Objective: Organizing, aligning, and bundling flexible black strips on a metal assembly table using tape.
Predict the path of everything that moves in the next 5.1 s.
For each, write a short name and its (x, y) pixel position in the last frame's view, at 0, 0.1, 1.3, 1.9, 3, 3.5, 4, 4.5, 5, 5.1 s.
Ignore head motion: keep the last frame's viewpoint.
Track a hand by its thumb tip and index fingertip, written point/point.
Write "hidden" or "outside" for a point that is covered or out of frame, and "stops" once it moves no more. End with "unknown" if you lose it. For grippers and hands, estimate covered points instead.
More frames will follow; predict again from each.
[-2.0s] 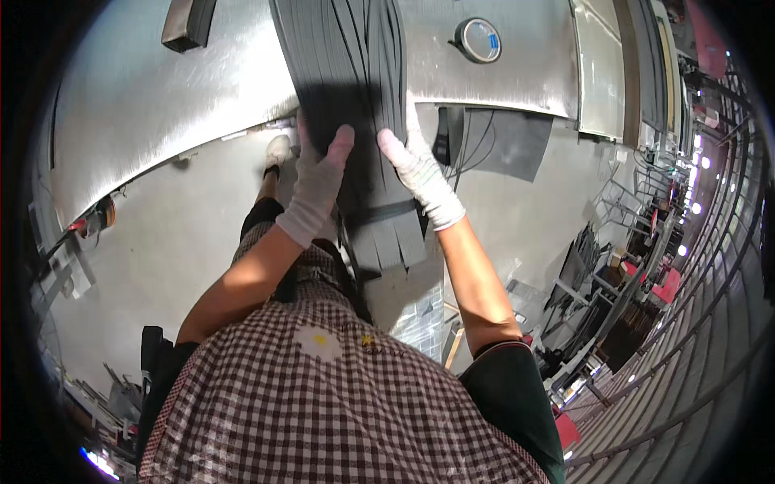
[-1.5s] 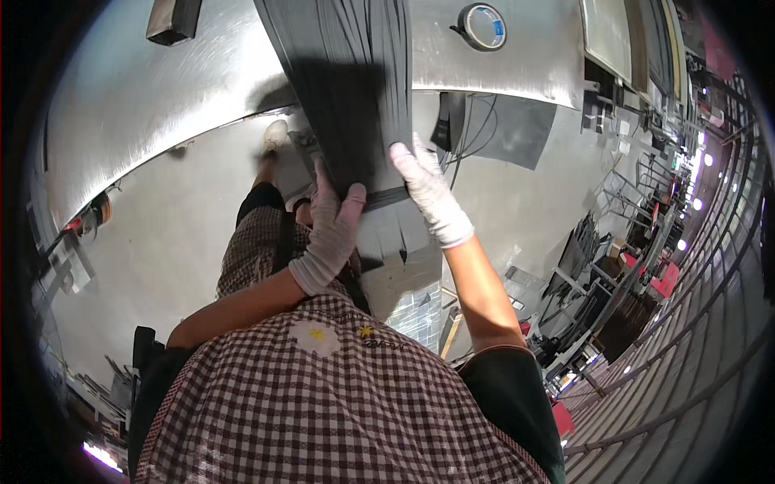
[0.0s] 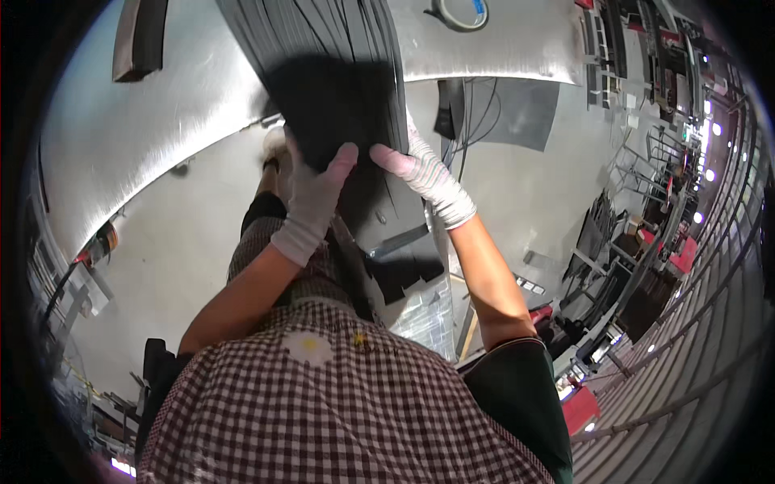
bundle of black strips: (333, 79) (335, 76) (339, 66) (329, 81) (320, 16) (301, 16) (309, 37) (318, 55) (327, 59) (328, 68)
left hand: (348, 139)/(305, 109) (344, 125)/(311, 102) (341, 119)/(304, 99) (336, 175)/(307, 143) outside unknown
right hand: (377, 152)/(387, 90) (376, 147)/(387, 87) (368, 138)/(383, 93) (368, 176)/(394, 125) (370, 171)/(394, 130) (367, 177)/(392, 133) (387, 142)/(392, 108) (374, 128)/(378, 92) (360, 138)/(377, 88) (366, 149)/(380, 98)

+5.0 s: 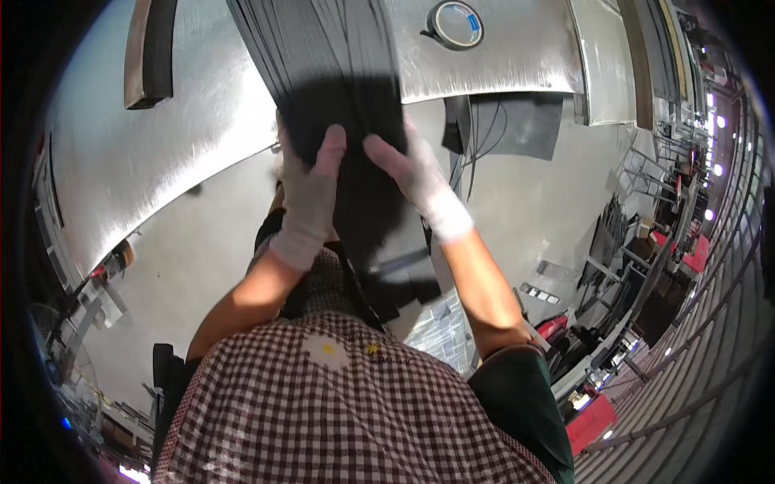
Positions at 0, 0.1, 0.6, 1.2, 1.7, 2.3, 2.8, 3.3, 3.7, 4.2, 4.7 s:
bundle of black strips: (333, 79) (335, 87) (348, 78) (346, 75) (349, 83) (343, 81) (345, 78) (337, 92) (332, 85) stops
left hand: (342, 143)/(306, 115) (346, 154)/(313, 126) (354, 148)/(323, 124) (351, 145)/(317, 123) (345, 177)/(322, 155) (354, 154)/(326, 128) (349, 139)/(309, 117) (361, 163)/(319, 130) (347, 162)/(311, 129) (335, 139)/(300, 112) (348, 141)/(312, 112)
right hand: (369, 155)/(384, 105) (375, 166)/(387, 115) (379, 168)/(390, 110) (378, 166)/(399, 111) (384, 169)/(407, 118) (375, 169)/(386, 123) (391, 153)/(398, 113) (397, 167)/(404, 125) (378, 183)/(399, 127) (361, 169)/(383, 101) (359, 179)/(389, 102)

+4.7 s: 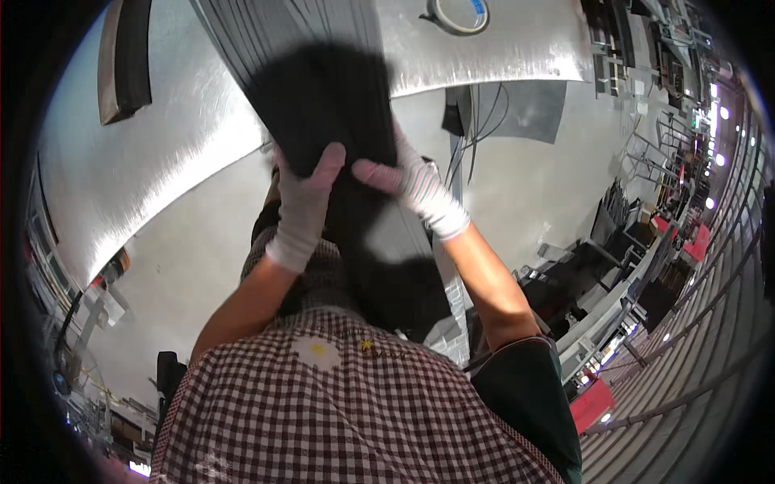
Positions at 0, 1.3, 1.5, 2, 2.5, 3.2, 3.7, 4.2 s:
bundle of black strips: (315, 79) (327, 86) (328, 85) (324, 78) (324, 85) (324, 76) (308, 55) (309, 48)
left hand: (339, 140)/(301, 110) (331, 172)/(313, 145) (327, 142)/(299, 116) (348, 150)/(307, 117) (356, 163)/(298, 122) (364, 157)/(303, 120) (356, 160)/(295, 128) (369, 167)/(281, 135)
right hand: (352, 180)/(383, 96) (385, 176)/(394, 135) (382, 151)/(382, 114) (387, 156)/(402, 115) (375, 189)/(386, 120) (379, 148)/(385, 107) (401, 19)/(424, 8) outside

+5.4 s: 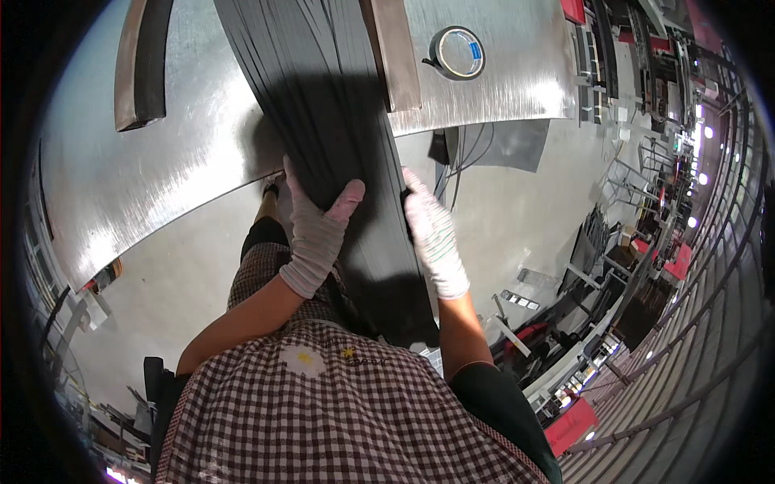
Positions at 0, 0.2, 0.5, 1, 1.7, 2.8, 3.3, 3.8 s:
bundle of black strips: (325, 97) (325, 100) (320, 105) (321, 99) (329, 123) (346, 124) (338, 115) (340, 121)
roll of black tape: (458, 53) (458, 53) (458, 53) (458, 53) (452, 153) (419, 174) (420, 163) (295, 186)
left hand: (358, 186)/(294, 154) (341, 178)/(292, 152) (351, 187)/(301, 151) (354, 178)/(299, 143) (301, 162)/(288, 148) (312, 207)/(314, 201) (336, 189)/(346, 180) (320, 184)/(317, 173)
right hand: (401, 199)/(401, 171) (391, 193)/(396, 158) (378, 185)/(384, 147) (404, 151)/(419, 125) (452, 189)/(459, 172) (414, 190)/(424, 173) (330, 226)/(385, 170) (341, 224)/(392, 164)

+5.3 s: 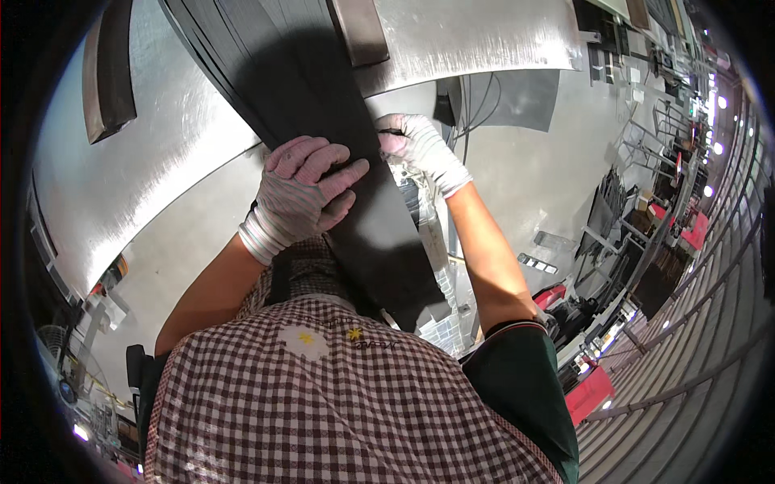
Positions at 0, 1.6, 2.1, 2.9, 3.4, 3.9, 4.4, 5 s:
roll of black tape: (389, 132) (433, 5) stops
left hand: (345, 196)/(366, 170) (280, 163)/(251, 137) (305, 162)/(274, 134) (304, 156)/(259, 126) (294, 163)/(256, 128) (294, 155)/(261, 125) (306, 207)/(277, 177) (312, 185)/(283, 153)
right hand: (375, 144)/(371, 133) (345, 164)/(357, 114) (339, 176)/(351, 137) (323, 187)/(346, 117) (319, 187)/(337, 109) (342, 165)/(370, 119) (351, 212)/(381, 144) (330, 212)/(353, 135)

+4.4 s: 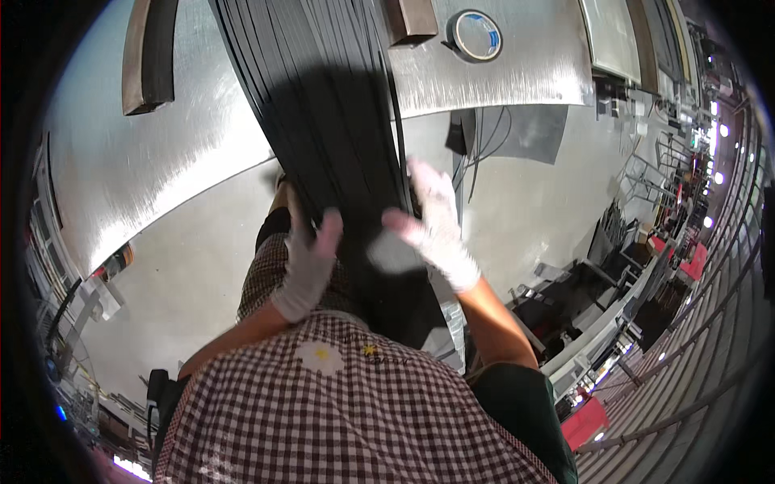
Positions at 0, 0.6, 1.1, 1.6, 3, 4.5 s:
bundle of black strips: (325, 91) (321, 87) (331, 96) (342, 96) (332, 81) (318, 80)
left hand: (334, 212)/(306, 182) (344, 191)/(317, 158) (349, 206)/(316, 156) (329, 157)/(308, 135) (354, 159)/(318, 127) (345, 176)/(319, 149)
right hand: (379, 222)/(410, 160) (358, 219)/(384, 150) (365, 235)/(384, 136) (373, 185)/(399, 124) (373, 176)/(390, 125) (361, 218)/(384, 150)

